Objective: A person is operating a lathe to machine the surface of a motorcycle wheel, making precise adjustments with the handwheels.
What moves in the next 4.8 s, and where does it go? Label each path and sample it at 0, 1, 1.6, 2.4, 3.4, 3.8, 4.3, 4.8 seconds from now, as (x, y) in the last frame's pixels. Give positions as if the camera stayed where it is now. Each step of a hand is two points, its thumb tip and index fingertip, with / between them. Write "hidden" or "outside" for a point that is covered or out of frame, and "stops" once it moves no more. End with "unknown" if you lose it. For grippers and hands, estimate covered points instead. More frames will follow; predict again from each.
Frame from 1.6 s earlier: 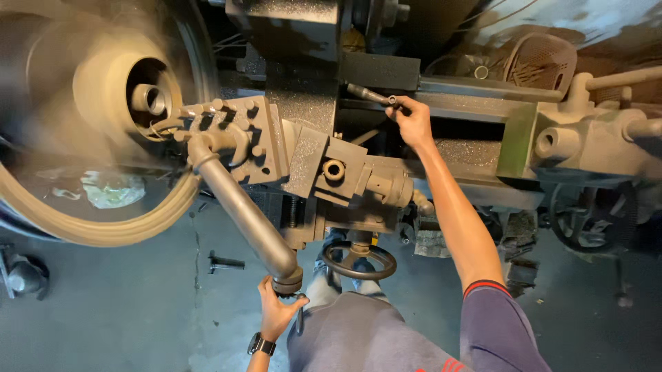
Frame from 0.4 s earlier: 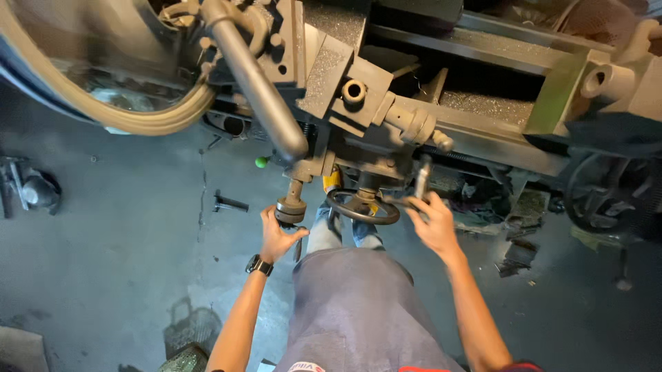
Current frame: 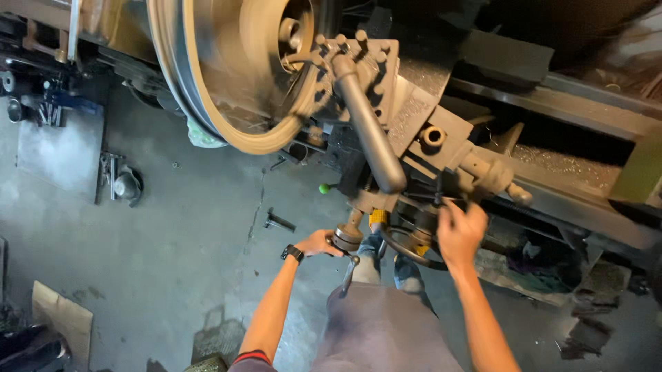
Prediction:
left hand: (347, 261)/(346, 244) (350, 255)/(338, 241) (361, 261)/(339, 244) (351, 261)/(343, 245) (351, 259)/(342, 231) (354, 257)/(346, 239) (354, 255)/(338, 233) (356, 259)/(343, 234)
right hand: (446, 216)/(450, 210) (438, 248)/(442, 247) (447, 266)/(448, 250) (405, 255)/(428, 268) (442, 251)/(451, 251) (436, 253)/(442, 251) (447, 263)/(438, 255) (423, 263)/(432, 261)

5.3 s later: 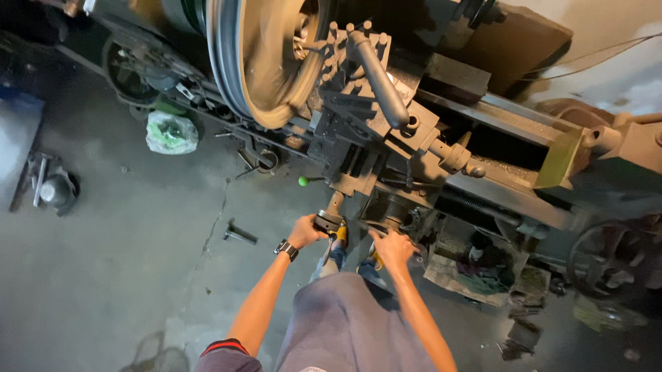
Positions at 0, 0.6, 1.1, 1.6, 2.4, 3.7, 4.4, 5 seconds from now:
left hand: (336, 243)/(325, 226) (332, 243)/(324, 225) (334, 242)/(325, 223) (333, 240)/(323, 218) (336, 239)/(322, 218) (339, 230)/(338, 232) (337, 229)/(335, 230) (391, 249)/(384, 254)
right hand: (372, 238)/(388, 242) (410, 238)/(413, 235) (408, 236)/(410, 240) (407, 237)/(405, 235) (388, 246)/(401, 239) (410, 241)/(418, 240) (406, 234)/(406, 237) (400, 249)/(404, 247)

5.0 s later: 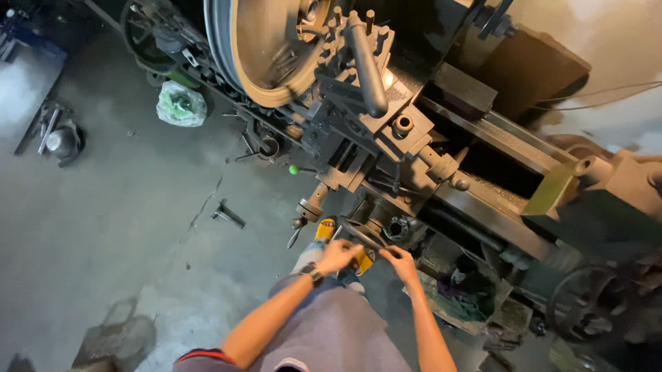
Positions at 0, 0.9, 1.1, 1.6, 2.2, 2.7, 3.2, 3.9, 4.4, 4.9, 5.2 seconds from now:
left hand: (364, 250)/(357, 255) (368, 235)/(359, 239) (366, 234)/(355, 237) (376, 238)/(357, 243) (367, 233)/(353, 232) (367, 230)/(353, 236) (371, 237)/(357, 240) (364, 234)/(349, 233) (382, 242)/(356, 247) (372, 235)/(360, 237) (366, 233)/(351, 233)
right hand: (375, 253)/(380, 253) (377, 257)/(385, 253) (375, 254)/(381, 259) (368, 250)/(379, 263) (382, 258)/(395, 251) (374, 254)/(387, 256) (365, 248)/(380, 256) (376, 255)/(384, 259) (367, 251)/(379, 262) (370, 253)/(383, 252) (376, 253)/(385, 252)

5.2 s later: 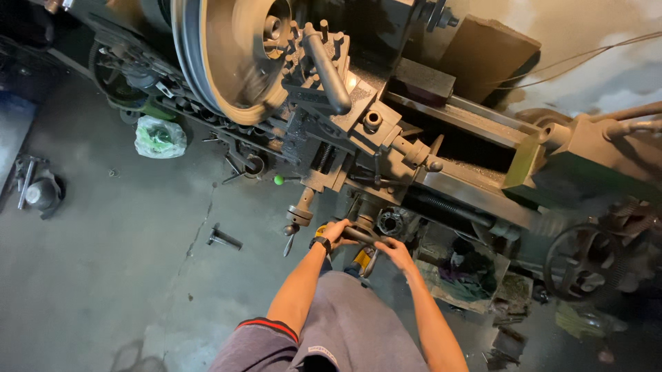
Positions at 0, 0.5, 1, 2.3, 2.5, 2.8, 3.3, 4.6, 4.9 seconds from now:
left hand: (356, 228)/(343, 230) (364, 228)/(340, 236) (359, 226)/(340, 233) (357, 226)/(326, 222) (354, 226)/(332, 224) (351, 226)/(340, 230) (365, 228)/(343, 237) (354, 220)/(339, 231) (367, 231)/(348, 237)
right hand: (369, 244)/(378, 243) (362, 241)/(372, 250) (353, 239)/(368, 244) (353, 240)/(368, 247) (365, 243)/(374, 238) (368, 244)/(376, 243) (360, 240)/(372, 249) stops

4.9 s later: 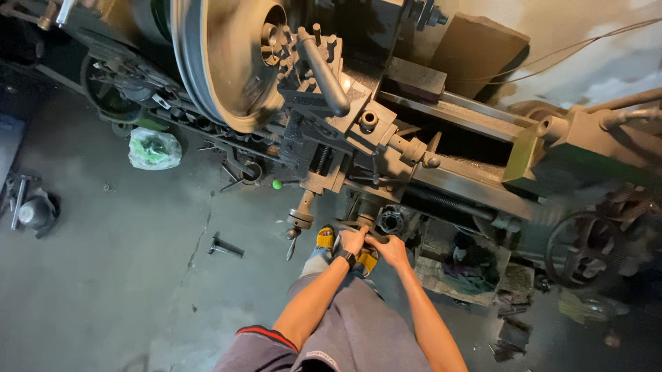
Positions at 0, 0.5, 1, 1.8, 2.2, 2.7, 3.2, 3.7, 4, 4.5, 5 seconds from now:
left hand: (369, 230)/(350, 237) (361, 228)/(349, 233) (355, 223)/(342, 229) (360, 228)/(353, 234) (354, 225)/(343, 230) (357, 223)/(341, 229) (354, 223)/(340, 228) (353, 221)/(339, 224) (352, 221)/(341, 223) (350, 219)/(342, 222) (302, 226)/(292, 216)
right hand: (364, 240)/(381, 247) (367, 243)/(376, 243) (367, 241)/(377, 248) (354, 238)/(371, 249) (363, 242)/(376, 241) (360, 241)/(374, 252) (356, 239)/(372, 249) (355, 239)/(370, 242) (368, 252)/(393, 237) (371, 251)/(384, 254) (330, 251)/(338, 249)

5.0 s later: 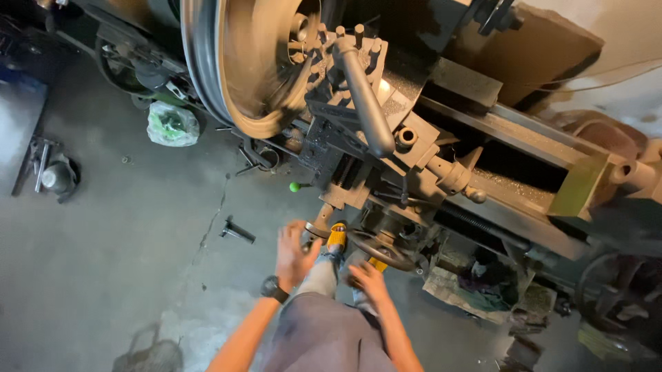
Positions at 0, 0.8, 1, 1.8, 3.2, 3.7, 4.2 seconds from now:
dark carriage handwheel: (381, 249) (381, 250) (381, 250) (383, 253) (387, 257) (386, 261) (384, 256)
left hand: (320, 248)/(310, 235) (330, 247)/(328, 244) (329, 248)/(326, 245) (337, 251)/(319, 245) (376, 246)/(360, 244) (402, 263)/(369, 264) (389, 258)/(374, 261)
right hand: (346, 270)/(355, 266) (330, 248)/(345, 257) (348, 257)/(342, 258) (418, 247)/(413, 250) (393, 272)/(404, 267) (387, 269)/(401, 271) (382, 267)/(398, 273)

